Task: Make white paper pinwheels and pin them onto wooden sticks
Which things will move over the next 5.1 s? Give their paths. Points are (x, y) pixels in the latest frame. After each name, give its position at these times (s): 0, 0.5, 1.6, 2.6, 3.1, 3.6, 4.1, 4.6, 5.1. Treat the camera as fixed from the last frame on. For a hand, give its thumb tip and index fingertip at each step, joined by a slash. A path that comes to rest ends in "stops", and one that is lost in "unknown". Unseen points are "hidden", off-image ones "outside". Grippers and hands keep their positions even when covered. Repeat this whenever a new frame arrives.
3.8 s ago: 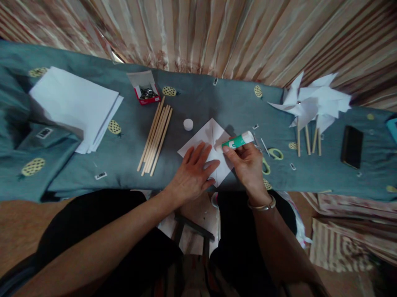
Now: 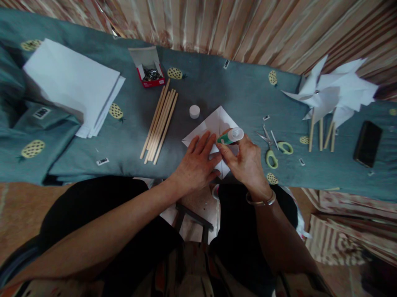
green and white glue stick: (230, 138) (231, 140) (232, 140) (235, 138) (234, 136) (230, 134) (263, 129) (268, 129) (270, 133)
left hand: (217, 171)/(223, 155) (217, 172)/(223, 155) (218, 173)/(223, 154) (217, 172)/(224, 153) (216, 172)/(223, 154) (216, 172)/(224, 153) (216, 173)/(224, 154) (201, 130)/(208, 107) (197, 113)/(204, 106)
right hand: (219, 143)/(222, 138) (220, 146)/(223, 137) (222, 146)/(225, 139) (222, 144)/(227, 138) (222, 141)/(226, 137) (220, 140)/(223, 137) (252, 133)/(250, 131) (270, 126)/(259, 125) (274, 130)/(261, 127)

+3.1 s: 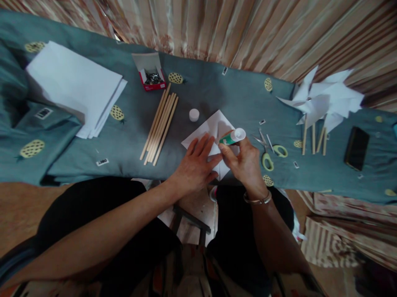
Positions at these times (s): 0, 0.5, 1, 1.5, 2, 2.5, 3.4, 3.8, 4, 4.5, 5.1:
green and white glue stick: (231, 139) (228, 137) (259, 133) (263, 133) (265, 136) (261, 137) (250, 139) (209, 119) (158, 100) (138, 113) (138, 113)
white glue stick cap: (194, 115) (194, 115) (194, 115) (195, 114) (196, 114) (231, 134) (224, 139) (183, 123) (132, 109) (120, 123) (117, 124)
left hand: (214, 174)/(221, 156) (215, 173)/(222, 155) (214, 174)/(222, 157) (201, 133)/(207, 111) (197, 117)/(204, 110) (233, 145)/(230, 130) (230, 149)/(228, 136) (198, 129)/(193, 119) (152, 109)/(144, 102) (132, 123)/(124, 111) (210, 168)/(211, 162)
right hand: (220, 144)/(224, 140) (218, 143)/(221, 140) (249, 136)/(247, 134) (266, 130)/(256, 129) (269, 134)/(257, 131) (265, 136)/(258, 137) (250, 141)/(245, 136) (238, 139)/(233, 131) (242, 139)/(236, 131) (235, 146)/(231, 141) (233, 161)/(224, 154)

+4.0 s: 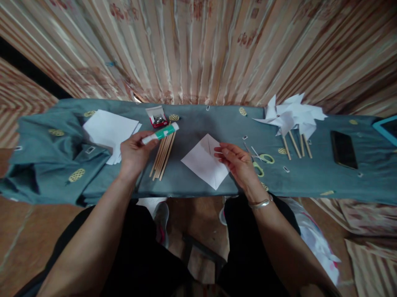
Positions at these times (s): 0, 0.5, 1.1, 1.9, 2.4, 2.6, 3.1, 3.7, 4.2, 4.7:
green and white glue stick: (163, 133) (150, 143) stops
white glue stick cap: (146, 140) (137, 151) stops
left hand: (160, 138)/(154, 135) (145, 150)/(141, 143) (207, 180)/(208, 175) (207, 170)/(209, 165) (206, 170)/(209, 170) (206, 170)/(209, 170) (206, 170)/(209, 171) (206, 171)/(209, 170) (206, 172)/(208, 171) (204, 171)/(206, 170)
right hand: (223, 150)/(221, 146) (223, 157)/(220, 154) (226, 170)/(217, 166) (215, 166)/(215, 168) (214, 166)/(214, 167) (215, 166)/(213, 167) (217, 165)/(211, 163) (216, 168)/(206, 159) (219, 166)/(208, 159) (229, 155)/(226, 146)

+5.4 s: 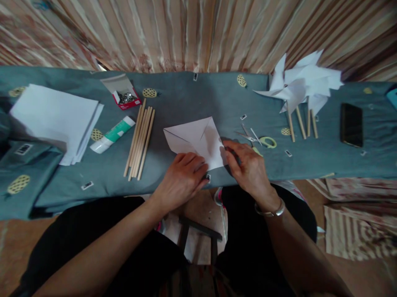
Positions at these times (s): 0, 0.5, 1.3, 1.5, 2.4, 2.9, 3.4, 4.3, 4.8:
left hand: (208, 177)/(206, 169) (201, 172)/(199, 176) (197, 179)/(204, 168) (197, 180)/(206, 171) (198, 179)/(204, 172) stops
right hand: (226, 152)/(220, 143) (237, 159)/(221, 150) (207, 156)/(206, 158) (206, 155)/(206, 156) (203, 153)/(203, 155) (203, 154)/(203, 154) (203, 154)/(202, 154) (203, 163)/(193, 153) (207, 161)/(193, 154)

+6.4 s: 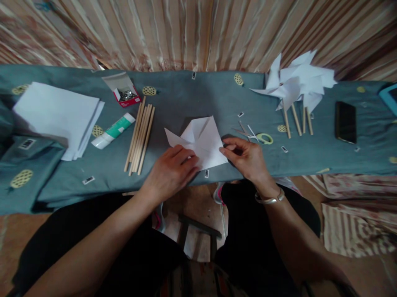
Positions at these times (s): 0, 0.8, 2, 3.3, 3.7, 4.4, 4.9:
left hand: (197, 165)/(197, 162) (198, 171)/(198, 171) (199, 175)/(203, 168) (198, 176)/(201, 171) (197, 175)/(201, 172) stops
right hand: (221, 149)/(221, 144) (223, 152)/(220, 145) (204, 153)/(201, 155) (201, 152)/(199, 155) (200, 152)/(198, 153) (201, 152)/(198, 153) (202, 154)/(196, 155)

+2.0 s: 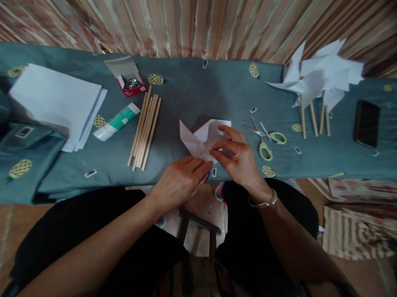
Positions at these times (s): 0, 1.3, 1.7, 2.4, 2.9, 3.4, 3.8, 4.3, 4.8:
left hand: (206, 173)/(211, 166) (205, 174)/(208, 169) (204, 174)/(208, 170) (206, 173)/(207, 172) (205, 174)/(207, 172) (205, 173)/(205, 173) (204, 175)/(206, 170) (205, 174)/(206, 172) (207, 171)/(209, 168)
right hand: (212, 150)/(209, 152) (209, 149)/(206, 151) (208, 149)/(206, 150) (209, 149)/(206, 149) (210, 151)/(203, 152) (210, 156)/(194, 142) (211, 158)/(196, 143) (207, 158)/(195, 145) (228, 152)/(213, 140)

